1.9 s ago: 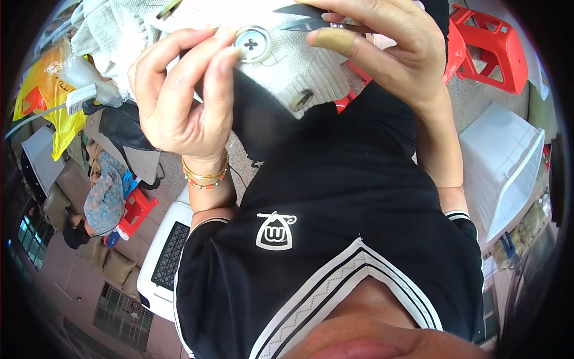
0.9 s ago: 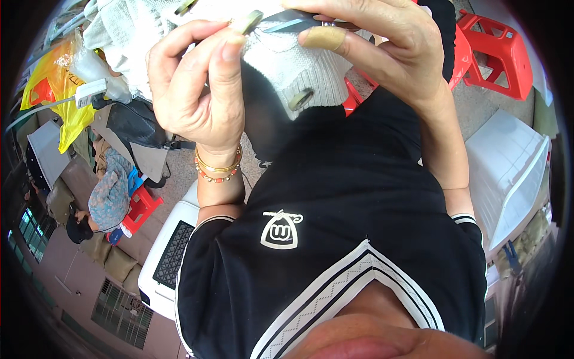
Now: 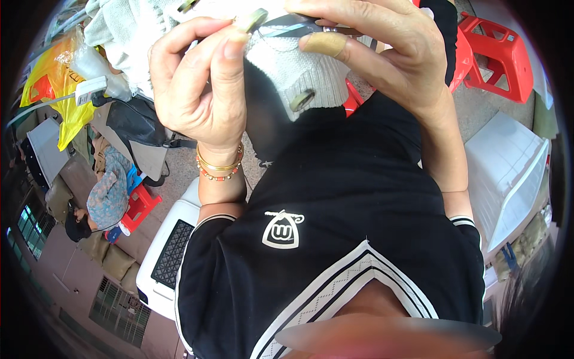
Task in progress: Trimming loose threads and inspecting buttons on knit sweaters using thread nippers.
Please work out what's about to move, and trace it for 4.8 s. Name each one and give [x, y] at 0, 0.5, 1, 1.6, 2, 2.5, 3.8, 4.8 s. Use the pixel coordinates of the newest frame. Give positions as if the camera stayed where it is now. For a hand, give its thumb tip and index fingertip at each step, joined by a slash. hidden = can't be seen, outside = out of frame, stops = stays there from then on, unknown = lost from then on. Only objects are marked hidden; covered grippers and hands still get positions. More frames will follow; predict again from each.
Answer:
black thread nippers: [303, 26] [303, 27] [296, 27] [294, 21] [312, 23] [294, 24] [294, 28] [270, 46]
off-white buttoned knit sweater: [278, 56] [276, 57] [276, 56] [276, 54] [276, 54] [274, 58] [261, 62] [248, 74]
right hand: [318, 52]/outside [314, 50]/outside [309, 44]/outside [308, 37]/outside [320, 46]/outside [309, 45]/outside [300, 52]/outside [292, 69]/[264, 18]

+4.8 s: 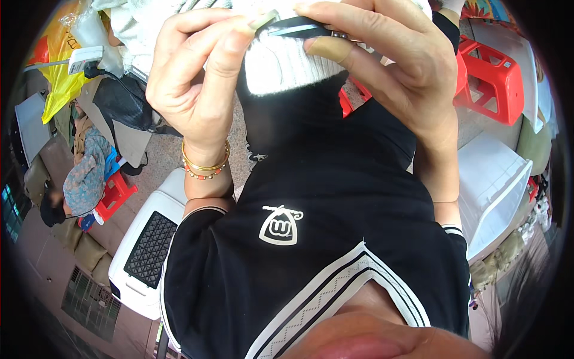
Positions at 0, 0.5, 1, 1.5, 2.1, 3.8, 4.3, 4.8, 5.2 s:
black thread nippers: [309, 28] [310, 30] [303, 32] [302, 32] [335, 31] [479, 36] [513, 74] [517, 98] [502, 98]
off-white buttoned knit sweater: [274, 54] [271, 53] [255, 58] [242, 59] [250, 51] outside [376, 2] [388, 9] outside
left hand: [240, 33]/[245, 17] [243, 31]/[246, 15] [246, 27]/[241, 12] [237, 25]/[234, 14] [243, 22]/[240, 11] outside outside outside outside
right hand: [325, 55]/outside [331, 56]/[322, 3] [319, 28]/outside [331, 24]/[334, 3] [347, 38]/[355, 8] [445, 14]/[438, 15] [495, 60]/[493, 50] [507, 85]/[505, 87] [495, 88]/[493, 86]

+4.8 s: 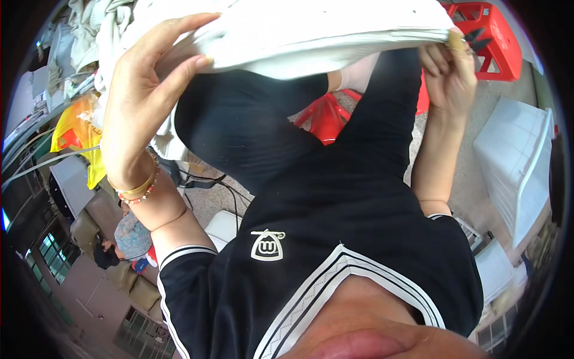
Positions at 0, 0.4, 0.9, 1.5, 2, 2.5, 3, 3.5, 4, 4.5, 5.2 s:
black thread nippers: [472, 43] [468, 53] [476, 64] [421, 28] [513, 56] [500, 68] [489, 77] [471, 115] [459, 96] [406, 56] [401, 41]
off-white buttoned knit sweater: [305, 36] [292, 33] [270, 29] outside [274, 6] [262, 21] [314, 80] [371, 45] [237, 10] [242, 34] [233, 18]
left hand: [201, 57]/[208, 20] [192, 39]/[184, 19] [142, 68]/[131, 53] unknown
right hand: [454, 36]/[451, 40] [456, 46]/[452, 45] [468, 54]/[465, 54] [385, 44]/outside [490, 41]/[469, 11] [513, 154]/[497, 67] [502, 79]/[487, 42] [468, 109]/[466, 97] [458, 92]/[452, 81] [394, 51]/[376, 40] [365, 52]/[379, 44]

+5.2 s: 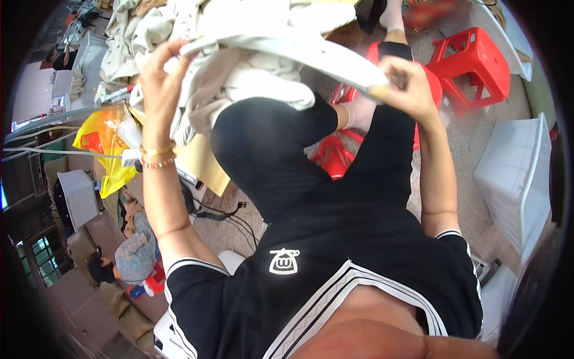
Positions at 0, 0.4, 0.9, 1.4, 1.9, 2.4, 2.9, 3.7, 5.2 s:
black thread nippers: [396, 79] [407, 85] [409, 112] [404, 109] [401, 101] [380, 93] [403, 48] [304, 129] [274, 148]
off-white buttoned knit sweater: [269, 58] [256, 71] [256, 71] [256, 71] [256, 71] [256, 71] [256, 71] hidden hidden
off-white buttoned knit sweater: [105, 9] [105, 9] [105, 9] outside [244, 53] [264, 57] [229, 77] [234, 132] [238, 125]
left hand: [187, 53]/[187, 45] [180, 42]/[177, 32] [142, 7]/[117, 1] [148, 7]/[145, 3] [219, 132]/[224, 102] [226, 35]/[211, 41] [196, 147]/[200, 130] [234, 153]/[218, 136] [233, 159]/[209, 144]
right hand: [369, 91]/[380, 84] [387, 86]/[378, 83] [398, 107]/[390, 106] [391, 107]/[384, 105] [387, 101]/[378, 98] [361, 99]/[353, 94] [366, 53]/[349, 21] [281, 140]/[270, 121] [295, 167]/[271, 132]

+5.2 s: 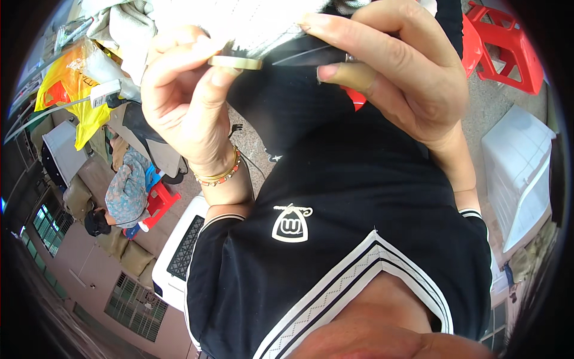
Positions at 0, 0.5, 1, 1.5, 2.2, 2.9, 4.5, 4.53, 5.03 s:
black thread nippers: [314, 57] [292, 46] [292, 53] [287, 52] [295, 51] [366, 77] [302, 57] [302, 57] [309, 64]
off-white buttoned knit sweater: [242, 22] [234, 21] [238, 30] [236, 31] [239, 31] [286, 54] [246, 34] [246, 35] [257, 37]
left hand: [236, 71]/[191, 48] [236, 71]/[205, 52] [248, 71]/[201, 57] [244, 72]/[193, 60] [250, 71]/[204, 60] [296, 95]/[262, 81] [255, 75]/[213, 61] [254, 75]/[213, 62] [272, 81]/[229, 67]
right hand: [345, 93]/[315, 28] [330, 80]/[305, 21] [329, 84]/[302, 34] [320, 85]/[295, 31] [327, 87]/[298, 35] [374, 86]/[372, 55] [337, 67]/[306, 27] [339, 72]/[310, 33] [353, 94]/[327, 51]

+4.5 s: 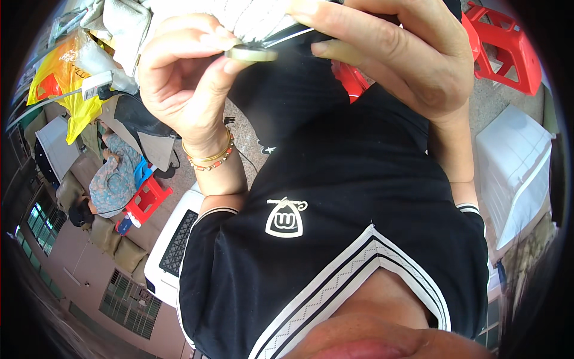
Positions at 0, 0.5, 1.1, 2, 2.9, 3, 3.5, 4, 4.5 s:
black thread nippers: [296, 36] [303, 44] [296, 40] [305, 49] outside outside outside outside outside
off-white buttoned knit sweater: [238, 16] [249, 18] [241, 18] outside [214, 9] [214, 9] [223, 3] outside outside
left hand: [245, 56]/[202, 43] [263, 63]/[218, 47] [249, 56]/[209, 44] [239, 65]/[222, 54] [170, 56]/[156, 38] [201, 22]/[189, 2] [219, 8]/outside [235, 11]/outside [261, 24]/outside
right hand: [335, 53]/[305, 9] [349, 76]/[322, 29] [342, 64]/[315, 19] [342, 56]/[329, 18] [323, 15]/outside [329, 14]/outside [322, 13]/outside [318, 10]/outside [339, 16]/outside

